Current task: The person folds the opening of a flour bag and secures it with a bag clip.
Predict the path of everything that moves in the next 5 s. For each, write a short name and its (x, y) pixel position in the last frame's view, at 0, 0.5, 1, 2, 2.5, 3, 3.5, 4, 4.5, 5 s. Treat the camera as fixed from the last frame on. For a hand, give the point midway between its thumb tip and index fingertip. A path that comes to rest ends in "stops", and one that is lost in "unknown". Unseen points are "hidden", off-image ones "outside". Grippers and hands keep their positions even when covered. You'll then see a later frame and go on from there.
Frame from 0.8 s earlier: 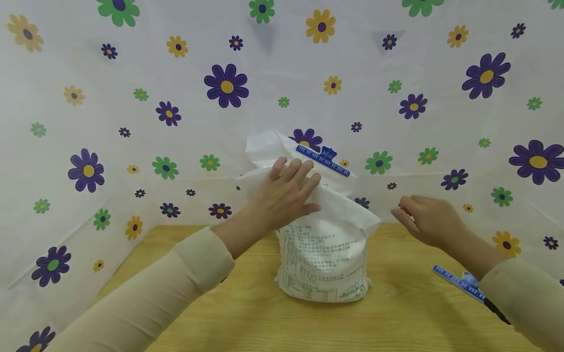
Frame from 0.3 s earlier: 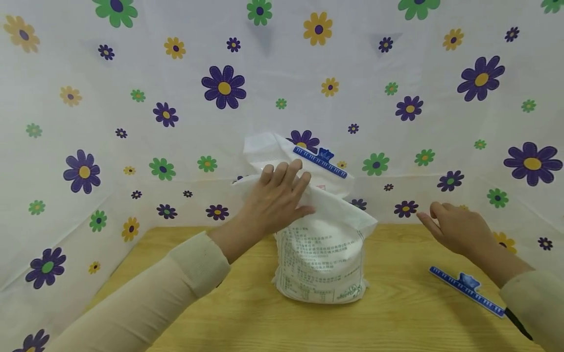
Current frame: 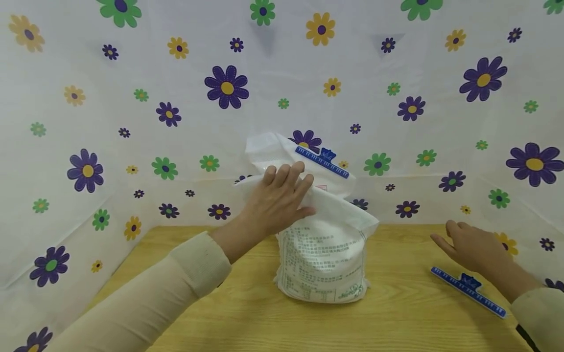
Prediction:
blue bag clip: (468, 289) (468, 289) (464, 292) (446, 261) (431, 245) (408, 229) (401, 227) (391, 224) (375, 217) (346, 206)
right hand: (421, 235) (433, 255) (435, 267) (425, 238) (410, 223) (390, 207) (384, 207) (376, 205) (360, 197) (339, 187)

